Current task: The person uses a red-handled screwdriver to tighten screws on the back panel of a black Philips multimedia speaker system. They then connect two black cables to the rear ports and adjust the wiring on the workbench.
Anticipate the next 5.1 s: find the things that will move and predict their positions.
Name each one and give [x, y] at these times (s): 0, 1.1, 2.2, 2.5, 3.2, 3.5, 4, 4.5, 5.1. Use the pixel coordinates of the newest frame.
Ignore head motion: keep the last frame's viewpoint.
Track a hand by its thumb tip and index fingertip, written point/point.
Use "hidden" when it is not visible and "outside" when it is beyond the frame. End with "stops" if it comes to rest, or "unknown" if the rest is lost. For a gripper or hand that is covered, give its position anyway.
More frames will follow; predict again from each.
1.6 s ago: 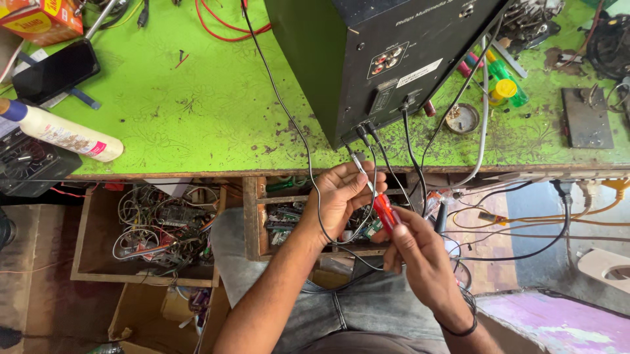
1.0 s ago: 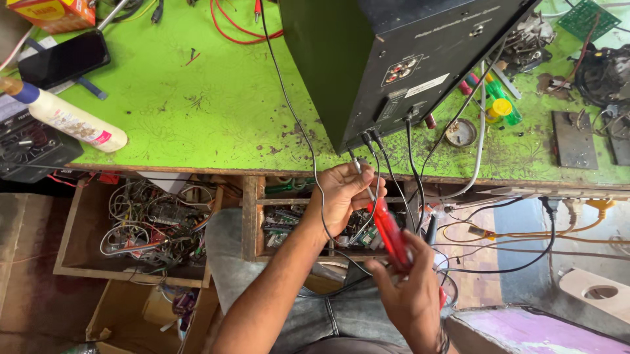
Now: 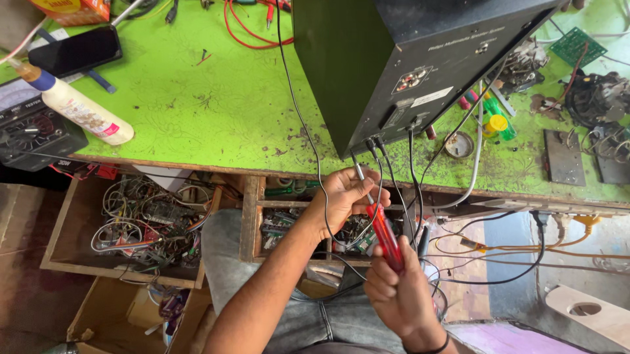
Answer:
red-handled screwdriver: [377, 215] [376, 209] [378, 208] [371, 214] [389, 289] [432, 306] [420, 259] [447, 250] [452, 245]
small dark screw: [204, 53] [204, 53] [204, 53] [204, 53] hidden hidden hidden hidden [427, 193]
left hand: [370, 179]/[378, 178] [371, 176]/[379, 176] [373, 176]/[376, 177] [370, 192]/[371, 186] [207, 27]/[202, 28] [185, 17]/[183, 15] [397, 250]/[402, 247] [409, 186]/[417, 188] [421, 181]/[425, 187]
right hand: [382, 248]/[378, 243] [402, 231]/[369, 237] [397, 237]/[385, 238] [401, 243]/[374, 248] [410, 311]/[411, 290] [438, 309]/[435, 303] [467, 285]/[432, 264] [464, 283]/[453, 263] [468, 281]/[463, 260]

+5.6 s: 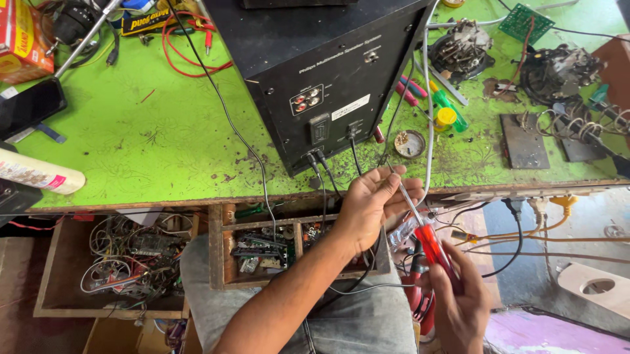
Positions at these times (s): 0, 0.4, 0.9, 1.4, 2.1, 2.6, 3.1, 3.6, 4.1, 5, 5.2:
red-handled screwdriver: [424, 233] [409, 201] [403, 194] [402, 196] [405, 189] [410, 187] [410, 185] [412, 186] [409, 187] stops
small dark screw: [390, 166] [378, 145] [368, 135] hidden hidden hidden hidden hidden hidden hidden hidden
left hand: [393, 176]/[403, 172] [389, 178]/[394, 167] [391, 176]/[392, 162] [409, 187]/[412, 183] [415, 184]/[419, 181] [424, 186]/[422, 184] [418, 180]/[419, 180] [415, 185]/[418, 184] [414, 183]/[419, 184] [413, 176]/[418, 179] [412, 180]/[413, 180]
right hand: [436, 271]/[443, 249] [415, 231]/[424, 211] [407, 221]/[419, 202] [409, 242]/[428, 224] [440, 233]/[435, 224] [453, 218]/[424, 236] [438, 226]/[437, 227] [438, 221]/[426, 226] [444, 222]/[431, 215] [426, 217]/[432, 223] [438, 209]/[411, 216]

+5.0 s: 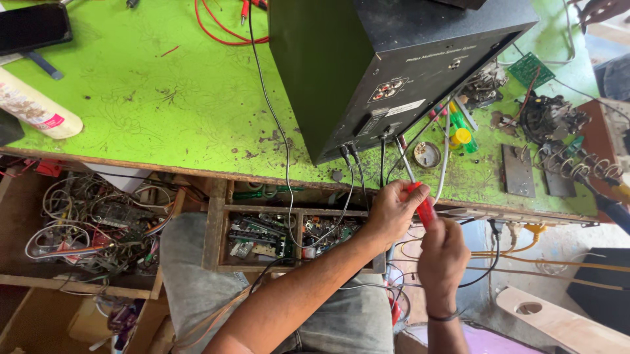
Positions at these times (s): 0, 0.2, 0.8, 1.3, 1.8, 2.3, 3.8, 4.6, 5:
red-handled screwdriver: [418, 193] [419, 195] [414, 197] [408, 197] [486, 192] [475, 159] [456, 153] stops
black Philips speaker box: [382, 69] [382, 69] [382, 69] [374, 64] [371, 62] [363, 47] [329, 50] [332, 49] [333, 45]
left hand: [427, 186]/[427, 190] [425, 190]/[422, 190] [426, 234]/[409, 197] [338, 161]/[302, 110] [333, 156]/[289, 94] [299, 145]/[268, 72] [273, 134]/[248, 73] stops
right hand: [433, 225]/[432, 232] [446, 219]/[420, 223] [436, 210]/[416, 223] [417, 208]/[403, 214] [469, 211]/[477, 207] [462, 167]/[492, 160] [423, 164]/[426, 162] [388, 123]/[397, 119] [385, 122]/[388, 120]

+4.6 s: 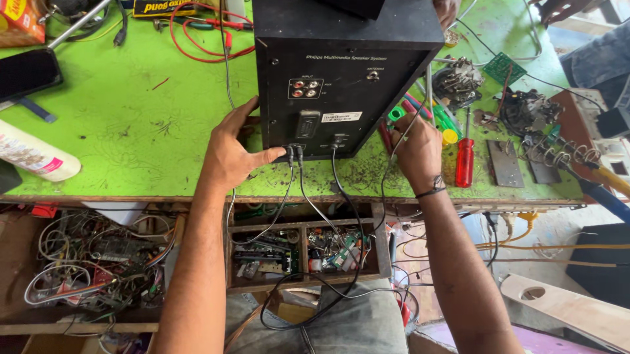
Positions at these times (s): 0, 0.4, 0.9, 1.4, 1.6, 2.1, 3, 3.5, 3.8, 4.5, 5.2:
black Philips speaker box: [338, 69] [339, 67] [316, 101] stops
small dark round component: hidden hidden hidden [343, 264] [339, 271] [337, 284] [341, 286] [347, 289] [347, 287] [350, 293] [343, 291]
left hand: [285, 154]/[255, 98] [288, 153]/[256, 96] [318, 273]/[316, 268] [336, 268]/[336, 261] [323, 269]/[328, 264] [326, 280]/[330, 273] [336, 289]/[337, 282] [343, 295]/[344, 288] [343, 296]/[344, 290] [344, 294]/[340, 264] [341, 295]/[344, 282]
right hand: [392, 131]/[400, 126] [390, 130]/[392, 128] [375, 271]/[376, 265] [356, 269]/[353, 261] [352, 277]/[352, 266] [340, 295]/[341, 280] [340, 295]/[347, 286] [352, 288]/[354, 293] [358, 290]/[353, 297] [361, 297]/[347, 309] [342, 299]/[344, 293]

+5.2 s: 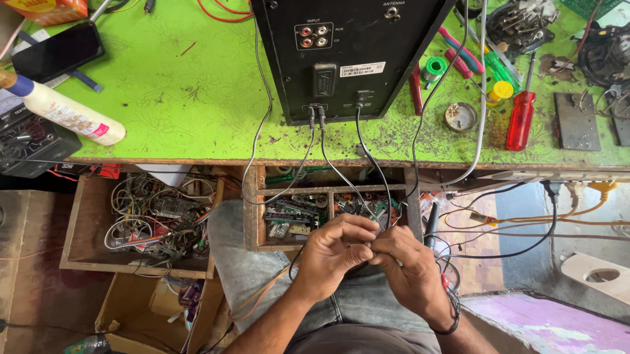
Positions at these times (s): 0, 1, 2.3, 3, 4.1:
left hand: [369, 250]/[373, 238] [370, 251]/[377, 240] [372, 250]/[378, 242] [371, 248]/[372, 220] [369, 253]/[373, 240]
right hand: [371, 255]/[372, 249] [372, 255]/[378, 246] [372, 252]/[367, 247] [379, 248]/[371, 232] [405, 239]/[393, 230]

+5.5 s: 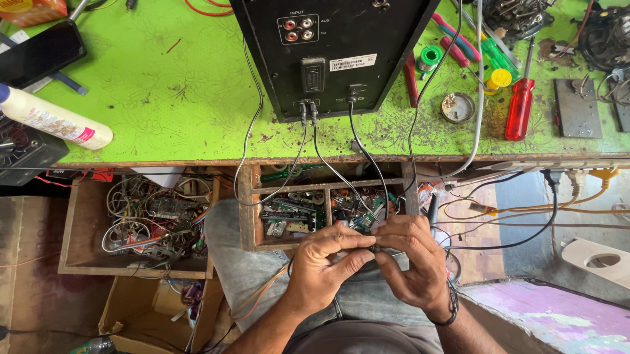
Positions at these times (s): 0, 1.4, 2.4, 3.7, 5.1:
thin black cable with plug: [255, 116] [255, 116] [255, 116] [255, 116] [241, 140]
left hand: [371, 259]/[373, 241] [366, 251]/[368, 236] [364, 248]/[367, 234] [358, 277]/[352, 277] [245, 138]/[277, 145]
right hand: [376, 252]/[378, 238] [402, 269]/[388, 253] [373, 246]/[376, 237] outside [288, 338]/[277, 294]

